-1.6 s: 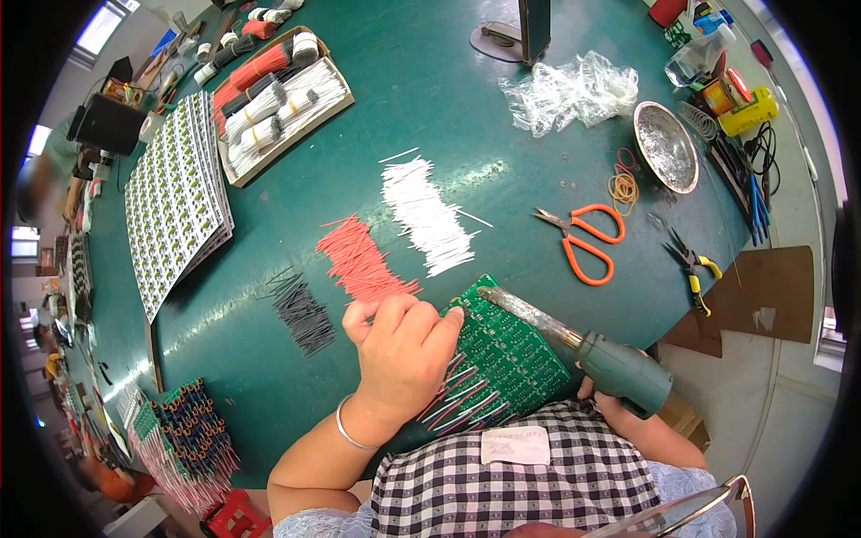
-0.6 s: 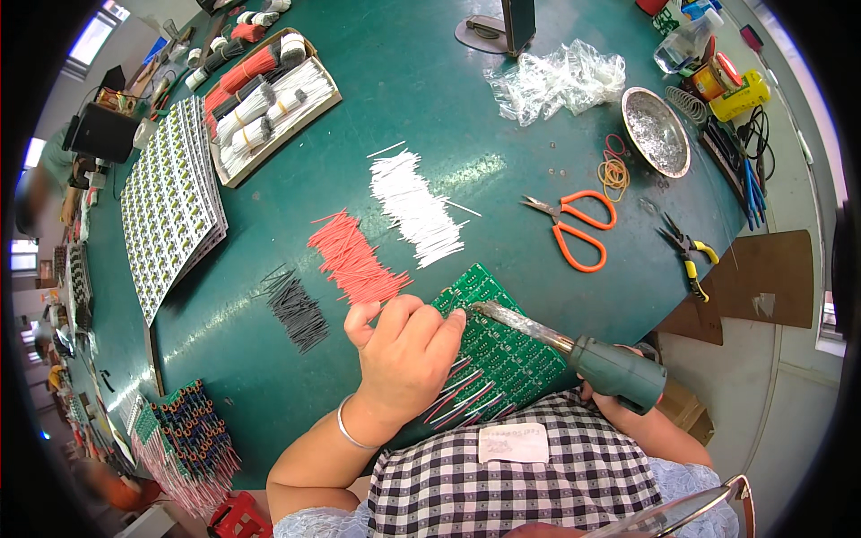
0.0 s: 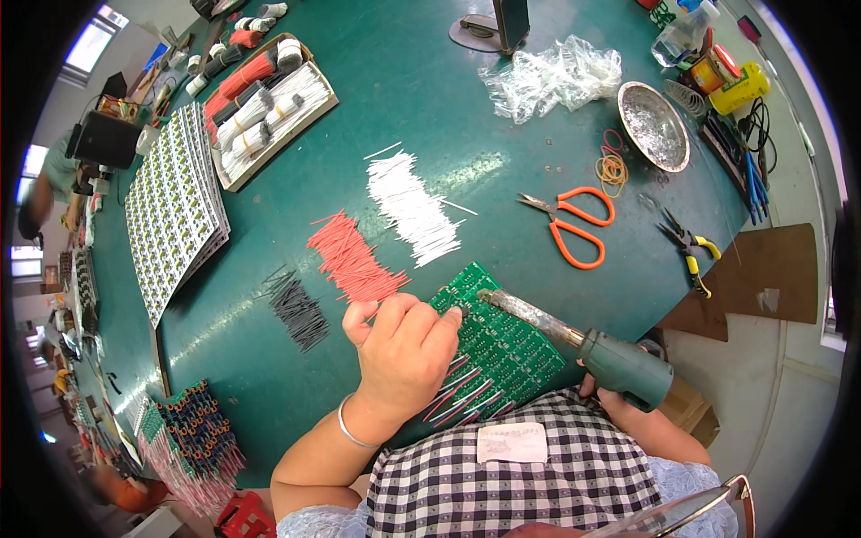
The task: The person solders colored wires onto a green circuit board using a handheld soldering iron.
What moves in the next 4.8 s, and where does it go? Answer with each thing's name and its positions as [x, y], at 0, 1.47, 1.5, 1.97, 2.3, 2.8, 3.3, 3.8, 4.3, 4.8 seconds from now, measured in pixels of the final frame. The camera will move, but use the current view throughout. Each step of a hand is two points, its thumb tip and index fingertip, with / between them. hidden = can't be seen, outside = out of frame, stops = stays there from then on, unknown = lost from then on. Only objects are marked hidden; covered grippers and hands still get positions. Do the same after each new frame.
green soldering gun: [604, 355] [591, 357] [592, 356] [605, 354] [609, 355] [614, 365] [601, 369] [602, 368] [613, 366] [608, 378]
left hand: [447, 321]/[451, 321] [448, 326]/[457, 322] [448, 326]/[457, 322] [451, 324]/[455, 325] [450, 326]/[455, 323] [455, 335]/[463, 328] [459, 339]/[467, 338] [459, 339]/[468, 337] [460, 336]/[469, 331] [465, 346]/[479, 343]
right hand: [586, 387]/[587, 362] [579, 392]/[581, 361] [580, 391]/[582, 361] [588, 388]/[588, 357] [593, 391]/[590, 362] [595, 395]/[600, 362] [585, 402]/[587, 372] [587, 399]/[587, 371] [595, 396]/[597, 364] [594, 405]/[596, 373]

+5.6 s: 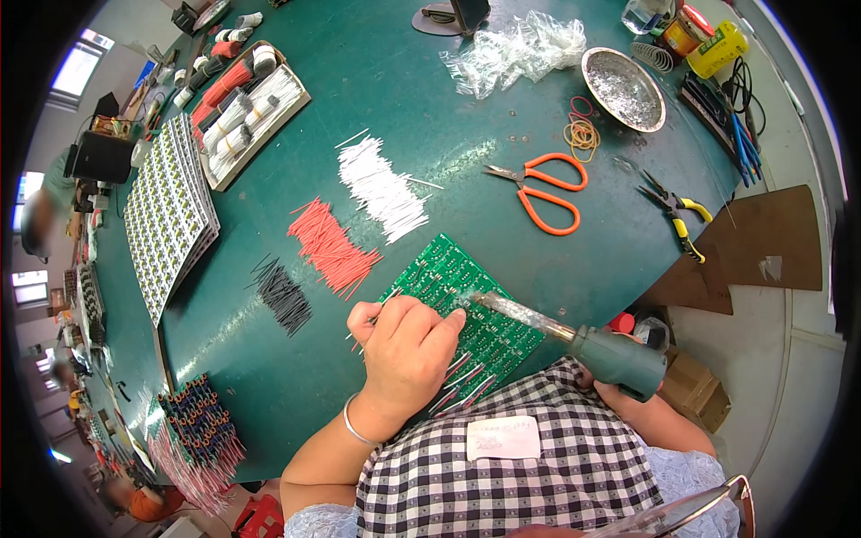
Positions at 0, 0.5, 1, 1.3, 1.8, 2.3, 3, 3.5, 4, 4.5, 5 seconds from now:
green soldering gun: [597, 351] [607, 345] [605, 358] [598, 359] [598, 358] [599, 357] [614, 354] [608, 364] [599, 366] [601, 365] [644, 316]
left hand: [447, 326]/[457, 319] [447, 319]/[453, 318] [454, 331]/[465, 328] [459, 331]/[470, 329] [460, 327]/[467, 330] [460, 328]/[467, 329] [458, 327]/[465, 327] [471, 334]/[474, 335] stops
right hand: [582, 382]/[582, 352] [592, 378]/[591, 344] [591, 389]/[590, 365] [590, 391]/[590, 362] [588, 391]/[590, 360] [586, 388]/[586, 362] [597, 385]/[604, 346] [593, 395]/[595, 368] [592, 394]/[596, 363] [590, 394]/[595, 365] [638, 357]/[620, 312]

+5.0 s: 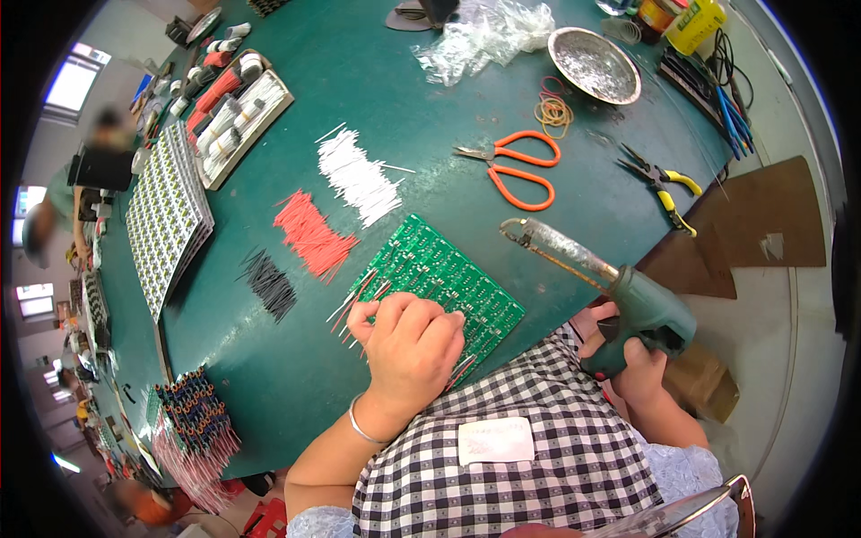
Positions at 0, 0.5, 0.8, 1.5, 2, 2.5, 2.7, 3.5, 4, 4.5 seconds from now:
green soldering gun: [636, 299] [618, 179] [610, 172] [605, 162] [595, 159] [611, 176] [615, 175] [638, 198] [642, 335] [623, 355]
short black wire: hidden hidden [359, 311] [393, 312] [381, 313] [322, 332] [431, 323] hidden hidden hidden
left hand: [454, 323]/[454, 323] [429, 343]/[432, 338] [355, 327]/[351, 325] [382, 330]/[381, 322] [373, 324]/[375, 321] [327, 347]/[322, 335] [409, 335]/[414, 326] [453, 332]/[453, 328] [454, 327]/[451, 323] [453, 326]/[450, 321]
right hand: [632, 342]/[612, 297] [631, 216]/[604, 184] [619, 201]/[594, 174] [617, 194]/[591, 170] [610, 193]/[581, 167] [623, 222]/[599, 188] [629, 223]/[603, 187] [649, 248]/[613, 204] [639, 383]/[601, 333] [603, 383]/[604, 352]

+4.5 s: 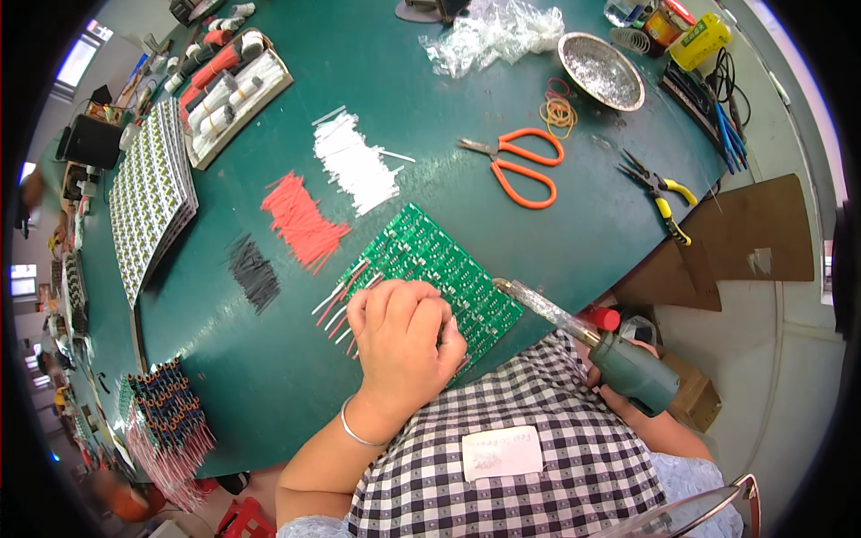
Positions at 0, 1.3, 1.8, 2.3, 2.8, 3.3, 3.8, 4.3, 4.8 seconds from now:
green soldering gun: [616, 359] [607, 356] [603, 357] [619, 337] [633, 320] [626, 192] [616, 178] [589, 202] [569, 234]
right hand: [596, 387]/[597, 356] [588, 388]/[588, 364] [588, 390]/[590, 362] [603, 373]/[588, 344] [614, 358]/[600, 324] [633, 234]/[605, 197] [628, 222]/[593, 185] [599, 229]/[570, 199] [571, 270]/[546, 243]

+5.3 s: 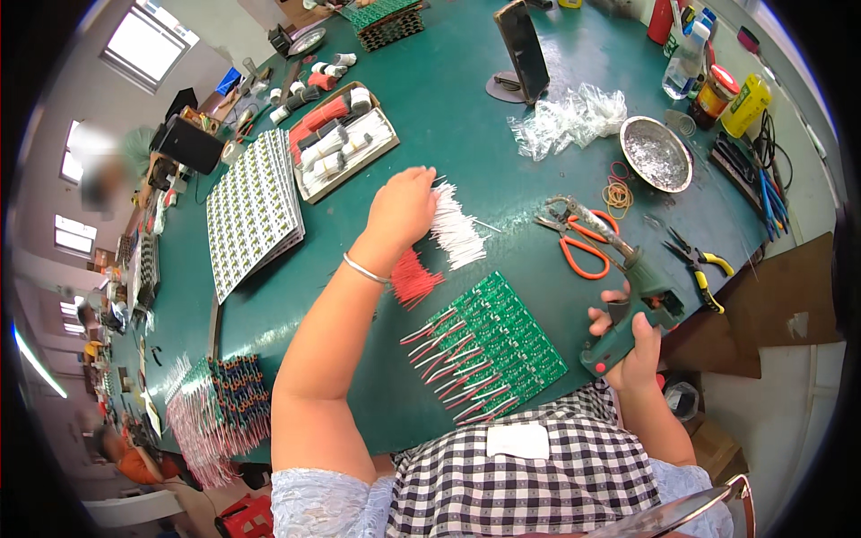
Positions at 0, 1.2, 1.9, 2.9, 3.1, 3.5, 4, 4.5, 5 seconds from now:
green soldering gun: [642, 276] [653, 262] [654, 266] [652, 263] [646, 259] [590, 260] [628, 279] [630, 360] [605, 365]
small bunch of white wires: hidden hidden [446, 189] [400, 169] [384, 167] [510, 314] [499, 328] [472, 296] [477, 298]
left hand: [435, 193]/[434, 173] [440, 189]/[440, 186] [438, 188]/[440, 184] [402, 172]/[406, 169] [389, 172]/[391, 164] [509, 323]/[521, 320] [492, 337]/[498, 325] [452, 306]/[461, 295] [463, 307]/[470, 301]
right hand: [642, 311]/[626, 278] [652, 295]/[635, 268] [655, 301]/[637, 274] [652, 297]/[637, 271] [646, 294]/[631, 268] [597, 314]/[571, 260] [626, 329]/[603, 278] [606, 380]/[606, 346] [585, 396]/[584, 374]

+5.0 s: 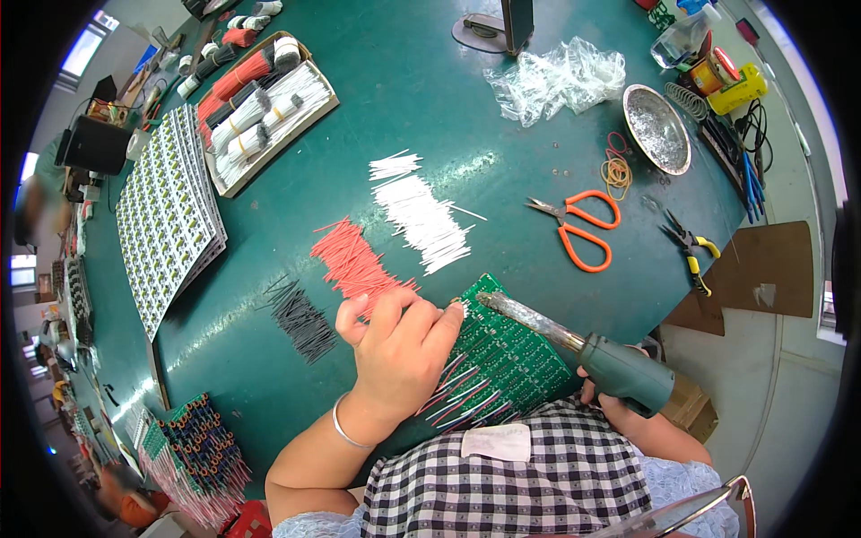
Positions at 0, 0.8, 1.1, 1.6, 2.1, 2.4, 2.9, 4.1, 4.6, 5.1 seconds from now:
green soldering gun: [605, 362] [606, 362] [602, 362] [608, 373] [598, 375] [598, 375] [611, 372] [686, 328] [738, 238] [633, 334]
small bunch of white wires: [461, 307] [460, 304] [460, 306] [470, 324] [472, 320] [471, 320] [472, 321] [478, 323] [462, 320] [470, 322]
left hand: [445, 319]/[453, 312] [444, 320]/[452, 309] [442, 320]/[452, 311] [452, 334]/[464, 329] [458, 332]/[466, 326] [456, 332]/[465, 326] [452, 331]/[462, 325] [455, 335]/[468, 327] [444, 334]/[456, 323] [452, 333]/[462, 327]
right hand: [588, 395]/[584, 373] [584, 388]/[581, 366] [583, 388]/[584, 363] [592, 402]/[589, 373] [584, 406]/[583, 381] [584, 405]/[583, 382] [595, 401]/[594, 367] [674, 357]/[651, 324] [719, 256]/[716, 239] [618, 376]/[620, 328]

